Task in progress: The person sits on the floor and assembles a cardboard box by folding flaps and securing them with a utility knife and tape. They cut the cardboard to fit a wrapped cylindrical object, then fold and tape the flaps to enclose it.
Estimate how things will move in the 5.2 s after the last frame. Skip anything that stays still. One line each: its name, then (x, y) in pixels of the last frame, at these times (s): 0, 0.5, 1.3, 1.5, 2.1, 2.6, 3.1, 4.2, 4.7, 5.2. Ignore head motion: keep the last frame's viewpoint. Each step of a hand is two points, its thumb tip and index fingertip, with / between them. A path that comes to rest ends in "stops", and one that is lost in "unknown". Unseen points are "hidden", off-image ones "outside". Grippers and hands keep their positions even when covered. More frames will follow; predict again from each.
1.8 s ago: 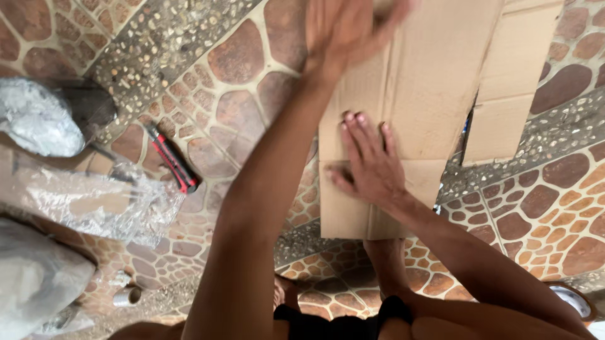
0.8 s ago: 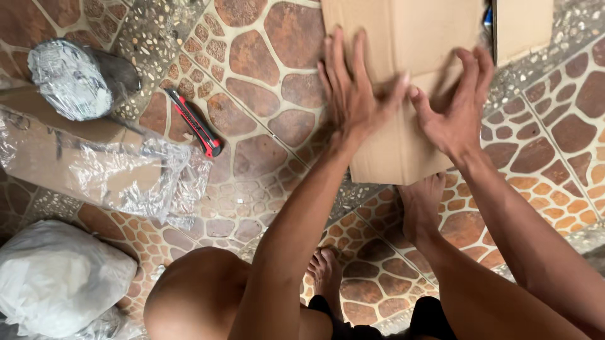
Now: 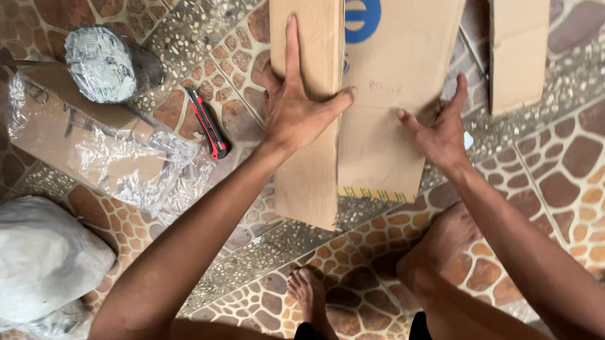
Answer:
large printed cardboard sheet: (364, 85) (411, 74) (410, 85) (411, 65) (418, 75) (423, 72) (404, 59) (392, 83) (356, 76) (354, 80)
plastic-wrapped black plant pot with stem: (112, 64) (112, 64) (112, 64) (112, 64) (112, 64) (112, 64) (112, 64) hidden hidden (192, 99)
left hand: (350, 100)/(279, 19) (326, 69)/(309, 45) (355, 96)/(319, 51) (352, 79)/(308, 37) (364, 140)/(338, 93) (370, 140)/(324, 82) (431, 140)/(389, 80) (179, 50)/(115, 93) unknown
right hand: (400, 108)/(458, 72) (456, 92)/(456, 30) (443, 57)/outside (428, 16)/(470, 26) (451, 5)/(457, 26) outside (444, 25)/outside (366, 150)/(355, 93) (371, 212)/(317, 181) (371, 183)/(333, 167)

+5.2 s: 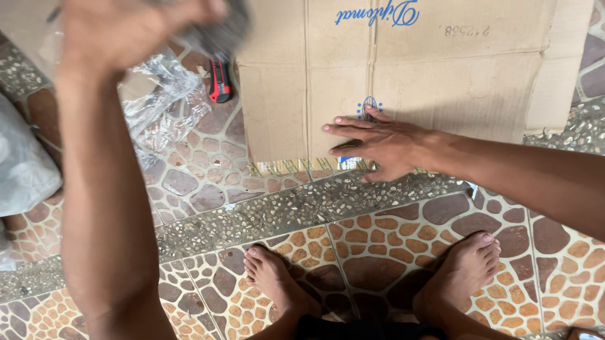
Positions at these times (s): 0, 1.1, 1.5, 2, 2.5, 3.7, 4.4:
large printed cardboard sheet: (383, 71) (385, 63) (385, 63) (392, 74) (408, 86) (407, 93) (421, 100)
plastic-wrapped black plant pot with stem: (213, 26) (347, 140) (348, 146) (345, 147) (347, 147) (352, 146) hidden
left hand: (195, 27)/(167, 8) (348, 142)/(357, 98) (346, 130)/(323, 88) (287, 110)/(268, 87) (307, 112)/(292, 81) (302, 118)/(306, 93) (410, 129)/(387, 85)
right hand: (367, 183)/(332, 157) (354, 154)/(373, 103) (341, 153)/(368, 111) (334, 143)/(382, 109) (336, 148)/(372, 115) (353, 116)/(355, 119) (449, 104)/(435, 98)

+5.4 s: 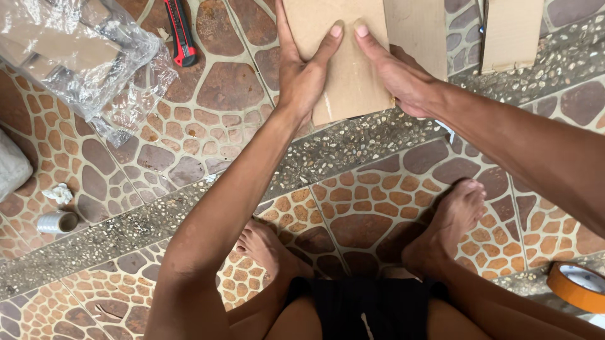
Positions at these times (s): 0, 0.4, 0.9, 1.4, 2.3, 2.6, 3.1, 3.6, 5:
large printed cardboard sheet: (364, 47) (362, 47) (350, 51) (351, 52) (376, 55) (387, 54) (383, 60) (398, 61) (349, 63)
red and black utility knife: (180, 28) (180, 28) (180, 28) (171, 12) (382, 3) (381, 23) hidden hidden hidden
plastic-wrapped black plant pot with stem: hidden hidden hidden hidden (356, 78) (357, 77) (351, 88) (360, 91) (362, 78)
left hand: (339, 26)/outside (347, 38)/outside (337, 47)/(267, 2) (205, 37)/outside (368, 10)/(323, 19) (373, 26)/(330, 12) (377, 54)/(360, 29) (375, 58)/(380, 29) outside
right hand: (361, 26)/(360, 37) (376, 14)/(372, 30) (348, 45)/(355, 62) (341, 51)/(345, 65) (330, 74)/(332, 65) (331, 72)/(330, 65) (322, 80)/(328, 90) (326, 74)/(336, 93) (330, 64)/(330, 81)

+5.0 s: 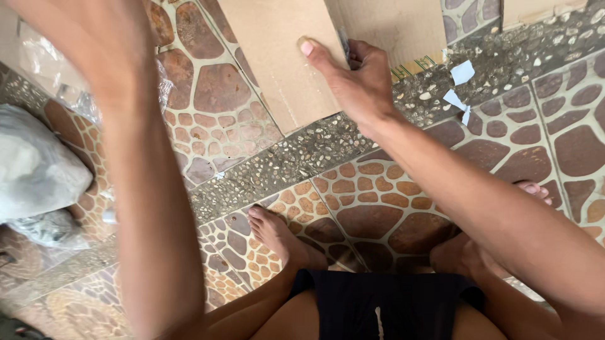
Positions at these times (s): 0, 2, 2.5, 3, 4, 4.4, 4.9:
large printed cardboard sheet: (331, 42) outside outside outside outside outside outside
left hand: outside (259, 17)/outside (245, 12)/outside outside outside outside outside

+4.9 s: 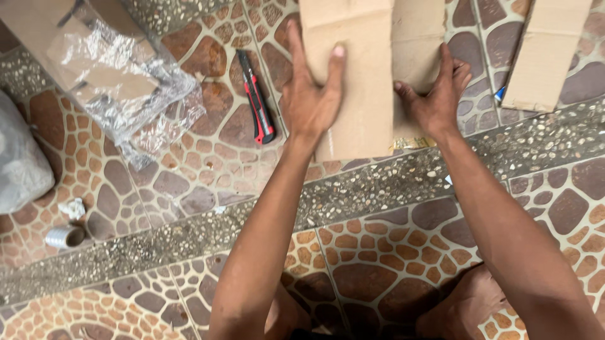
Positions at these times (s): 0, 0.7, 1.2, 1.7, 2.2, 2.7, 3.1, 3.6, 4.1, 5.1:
large printed cardboard sheet: (373, 66) (367, 67) (353, 69) (328, 61) (318, 60) (322, 69) (329, 83) (357, 86) (368, 87) (384, 74)
narrow cardboard strip: (545, 49) (545, 49) (545, 49) (545, 49) (603, 71) (429, 142) (425, 142) (436, 123) (445, 131) (451, 126)
left hand: (339, 50)/(285, 23) (297, 51)/(289, 51) (260, 60)/(269, 63) (239, 90)/(251, 84) (218, 86)/(227, 73) (215, 81)/(231, 68) (219, 77)/(242, 66) (273, 67)/(282, 49) (358, 97)/(308, 48) (348, 97)/(315, 41)
right hand: (392, 84)/(449, 35) (392, 83)/(448, 35) (393, 81)/(448, 35) (456, 70)/(493, 39) (551, 86)/outside (341, 151)/(339, 120) (361, 158)/(360, 114) (352, 161)/(349, 127) (367, 160)/(359, 136) (367, 154)/(347, 139)

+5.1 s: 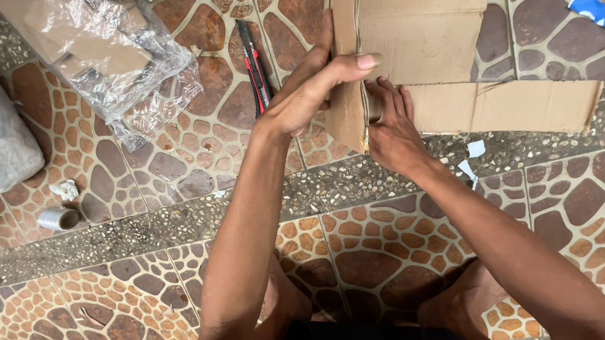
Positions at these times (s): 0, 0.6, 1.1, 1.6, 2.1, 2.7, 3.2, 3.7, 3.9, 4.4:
large printed cardboard sheet: (402, 47) (396, 54) (394, 64) (394, 69) (385, 57) (412, 56) (386, 60) (391, 50) (417, 55) (398, 47)
narrow cardboard strip: (477, 107) (473, 107) (470, 110) (471, 112) (502, 114) (566, 122) stops
left hand: (362, 71)/(324, 9) (349, 72)/(322, 9) (349, 70)/(329, 17) (350, 69)/(334, 21) (349, 75)/(281, 9) (421, 92)/(329, 16) (367, 75)/(306, 33) (387, 74)/(333, 14) (350, 66)/(290, 25) (345, 37)/outside
right hand: (374, 138)/(354, 121) (367, 138)/(354, 125) (367, 140)/(348, 126) (363, 145)/(342, 133) (368, 145)/(376, 99) (441, 63)/(459, 34) (413, 55)/(407, 0) (430, 53)/(426, 11) (500, 23)/(491, 6) (480, 35)/(504, 1)

